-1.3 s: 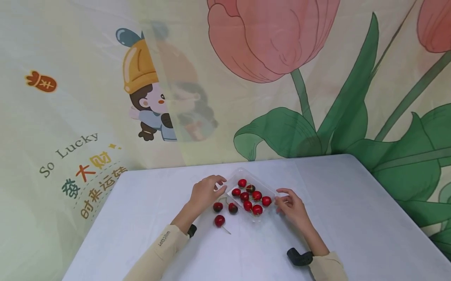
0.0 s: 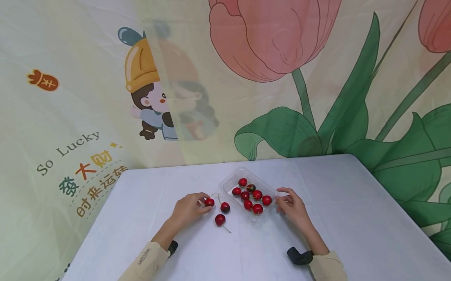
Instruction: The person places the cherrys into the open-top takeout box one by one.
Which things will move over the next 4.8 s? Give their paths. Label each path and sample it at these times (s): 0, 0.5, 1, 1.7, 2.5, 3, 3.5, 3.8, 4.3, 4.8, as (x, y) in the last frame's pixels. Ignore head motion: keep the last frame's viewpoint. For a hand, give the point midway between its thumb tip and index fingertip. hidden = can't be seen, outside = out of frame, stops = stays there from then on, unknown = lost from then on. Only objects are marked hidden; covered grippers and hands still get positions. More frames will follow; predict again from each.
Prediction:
pair of red cherries joined at the stems: (218, 204) (205, 199) (204, 186) (220, 179) (230, 187) (234, 191) stops
left hand: (209, 206) (199, 198) (198, 185) (214, 178) (226, 185) (231, 188) (232, 189) (234, 189) (231, 189) (220, 195)

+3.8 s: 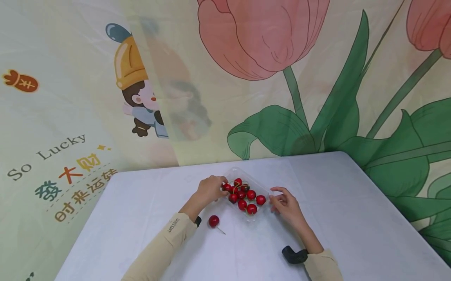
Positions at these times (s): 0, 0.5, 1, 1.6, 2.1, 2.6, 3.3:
single red cherry with stem: (214, 221) (214, 221) (214, 221) (214, 221) (215, 219) (218, 206) (239, 194)
left hand: (227, 190) (224, 190) (213, 197) (216, 222) (217, 223) (219, 209) (246, 196)

